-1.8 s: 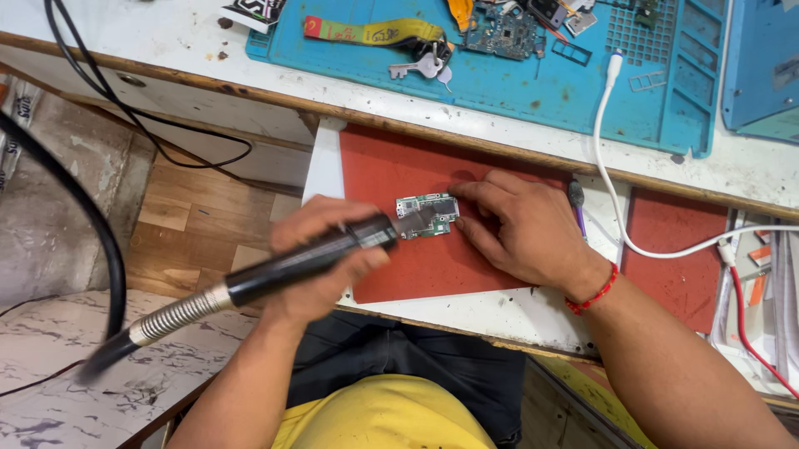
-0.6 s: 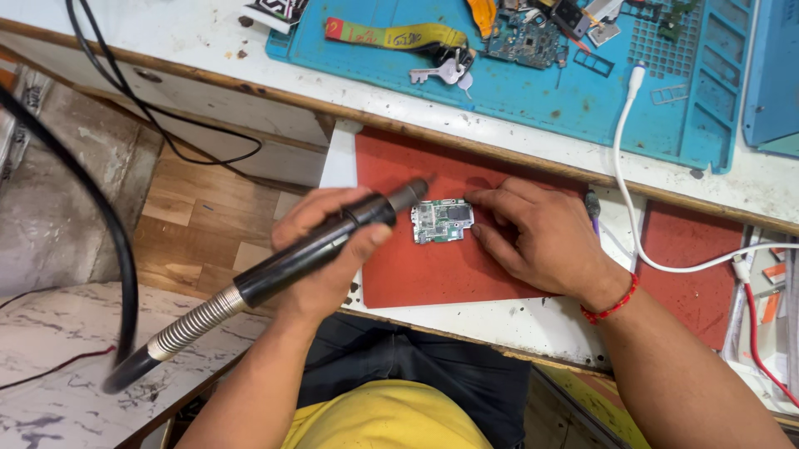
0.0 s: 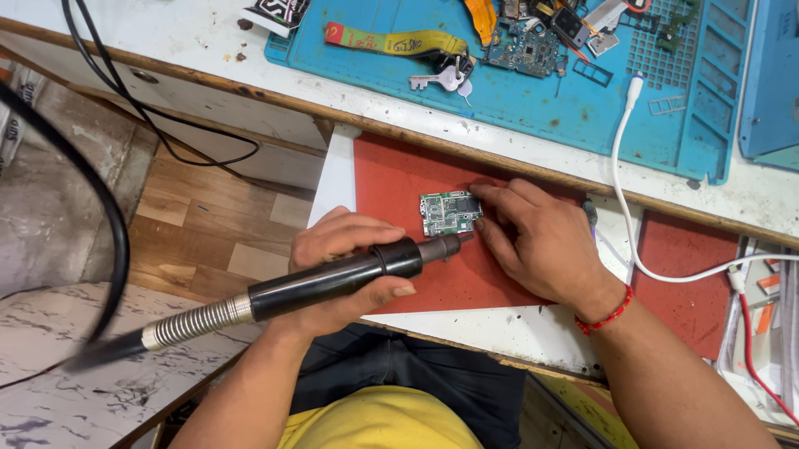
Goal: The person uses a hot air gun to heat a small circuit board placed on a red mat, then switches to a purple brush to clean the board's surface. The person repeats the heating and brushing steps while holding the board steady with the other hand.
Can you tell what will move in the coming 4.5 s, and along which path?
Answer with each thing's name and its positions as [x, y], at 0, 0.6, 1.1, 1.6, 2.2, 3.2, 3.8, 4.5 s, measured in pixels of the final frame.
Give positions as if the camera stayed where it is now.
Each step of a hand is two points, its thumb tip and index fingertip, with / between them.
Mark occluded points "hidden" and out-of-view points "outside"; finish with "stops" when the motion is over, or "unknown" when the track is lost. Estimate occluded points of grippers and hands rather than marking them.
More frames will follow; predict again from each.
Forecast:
black hot air gun: [325, 281] [304, 261] [300, 259] [297, 268] [292, 276] [297, 276] [286, 263] [293, 259]
small green circuit board: [449, 212] [446, 224] [442, 229] [456, 213] [454, 212] [457, 211] [459, 212] [451, 209]
left hand: [412, 292]/[396, 237] [391, 248]/[369, 206] [381, 239]/[362, 202] [382, 249]/[369, 214] [376, 256]/[370, 227] [373, 249]/[364, 225] [365, 239]/[356, 217] [367, 234]/[350, 204]

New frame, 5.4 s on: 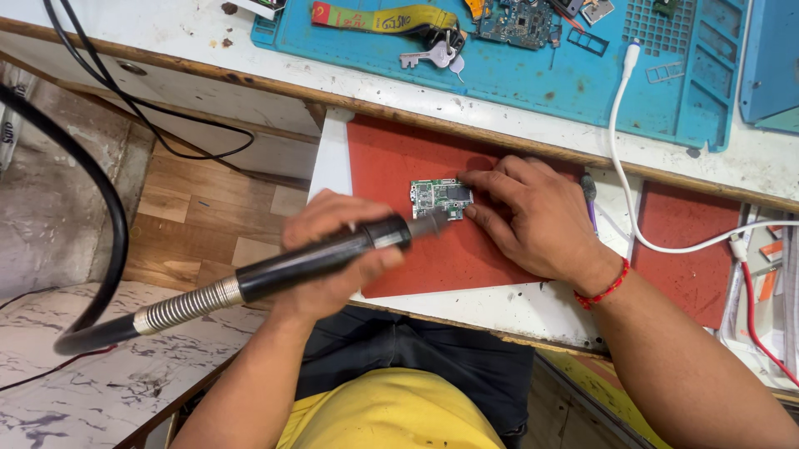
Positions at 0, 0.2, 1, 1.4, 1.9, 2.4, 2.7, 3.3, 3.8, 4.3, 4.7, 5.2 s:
black hot air gun: [312, 262] [315, 261] [311, 264] [302, 251] [295, 243] [286, 249] [292, 248] [293, 258] [296, 257] [293, 252] [304, 260] [305, 263]
left hand: [402, 251]/[391, 218] [401, 260]/[388, 218] [397, 249]/[381, 214] [384, 232]/[367, 197] [375, 225]/[358, 187] [360, 217]/[348, 190] [378, 237]/[368, 204] [375, 224]/[359, 201] [373, 224]/[355, 202] [369, 224]/[349, 197] [391, 253]/[378, 216] [391, 261]/[381, 219]
right hand: [468, 211]/[465, 178] [469, 208]/[464, 170] [469, 210]/[468, 178] [470, 211]/[467, 179] [468, 213]/[467, 177] [479, 203]/[479, 171] [479, 206]/[472, 171] [471, 219]/[466, 175] [473, 218]/[465, 173] [471, 220]/[461, 174] [473, 214]/[470, 164] [470, 208]/[463, 176]

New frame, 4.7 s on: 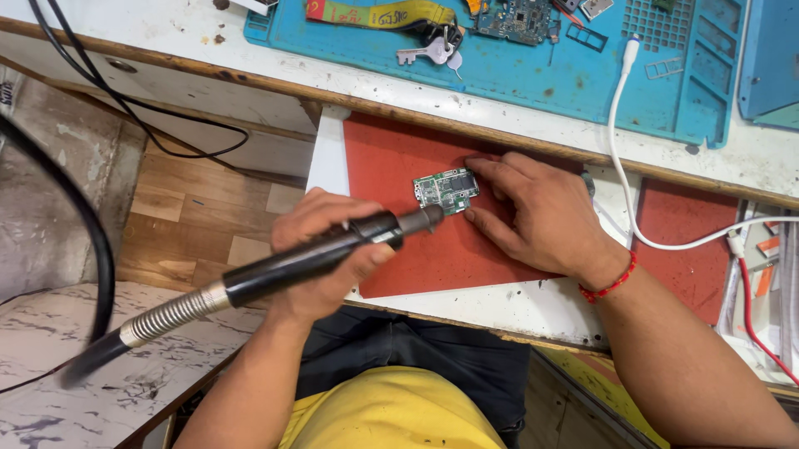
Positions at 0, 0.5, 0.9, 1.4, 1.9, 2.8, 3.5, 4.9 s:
black hot air gun: [303, 261] [305, 263] [289, 247] [302, 247] [295, 255] [299, 263] [290, 253] [303, 256]
small green circuit board: [446, 190] [436, 196] [434, 203] [439, 206] [448, 194] [448, 199] [438, 211] [436, 203]
left hand: [391, 252]/[378, 215] [392, 261]/[381, 218] [367, 213]/[349, 186] [385, 222]/[363, 190] [377, 229]/[365, 204] [384, 246]/[375, 220] [374, 235]/[366, 205] [391, 247]/[384, 215]
right hand: [474, 213]/[470, 162] [471, 207]/[464, 174] [467, 213]/[462, 175] [470, 214]/[463, 179] [478, 211]/[471, 162] [472, 223]/[465, 176] stops

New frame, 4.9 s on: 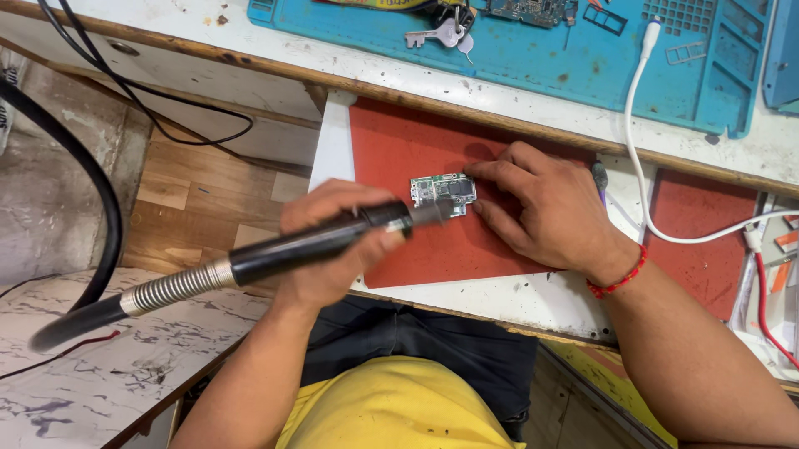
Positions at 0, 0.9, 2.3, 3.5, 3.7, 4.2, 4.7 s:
black hot air gun: [310, 244] [323, 254] [306, 233] [305, 231] [314, 239] [309, 241] [296, 235]
left hand: [398, 235]/[391, 203] [413, 256]/[403, 212] [386, 209]/[371, 180] [385, 208]/[366, 174] [395, 228]/[376, 187] [392, 219]/[379, 191] [375, 205]/[358, 180]

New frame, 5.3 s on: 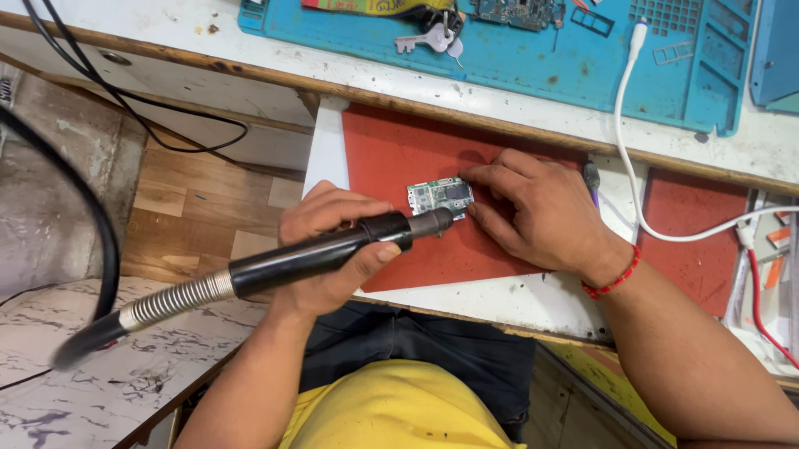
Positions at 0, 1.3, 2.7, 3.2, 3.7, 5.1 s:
black hot air gun: [312, 256] [313, 251] [313, 255] [319, 257] [310, 260] outside
small green circuit board: [441, 197] [438, 198] [441, 201] [439, 196] [439, 199] [422, 196]
left hand: [400, 250]/[385, 214] [398, 240]/[382, 202] [396, 242]/[377, 203] [405, 256]/[388, 212] [398, 251]/[385, 211] outside
right hand: [475, 209]/[467, 175] [471, 209]/[467, 177] [472, 211]/[468, 179] [473, 210]/[468, 178] [473, 213]/[469, 179] [480, 201]/[529, 113]

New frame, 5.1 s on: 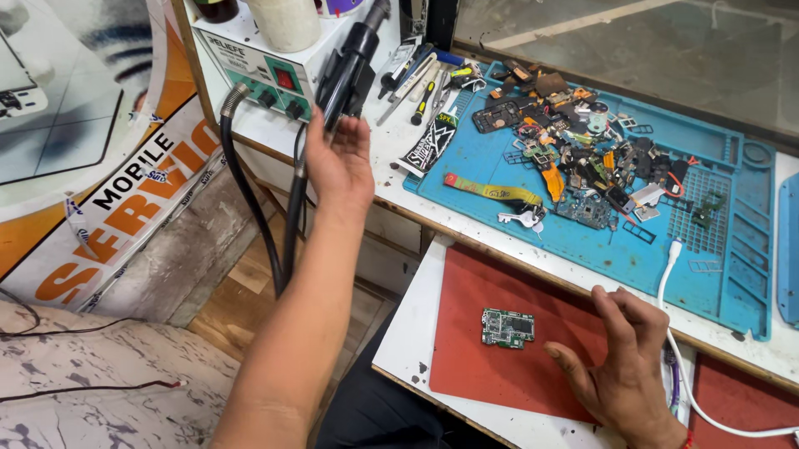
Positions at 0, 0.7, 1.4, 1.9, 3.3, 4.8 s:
black hot air gun: [342, 85] [360, 132] [382, 192] stops
small green circuit board: [507, 328] [545, 339] [530, 338] [529, 330] [530, 336] [530, 328]
purple brush: [675, 384] [675, 384] [615, 387] [535, 363] [566, 343] [553, 363]
left hand: [312, 110]/[336, 114] [539, 377]/[531, 319] [525, 368]/[513, 324] [516, 362]/[508, 322] [520, 365]/[510, 306] [512, 355]/[504, 319]
right hand: [551, 346]/[599, 291] [679, 437]/[720, 419] [621, 432]/[622, 398] [541, 424]/[531, 365] [596, 398]/[575, 343] [572, 415]/[557, 362]

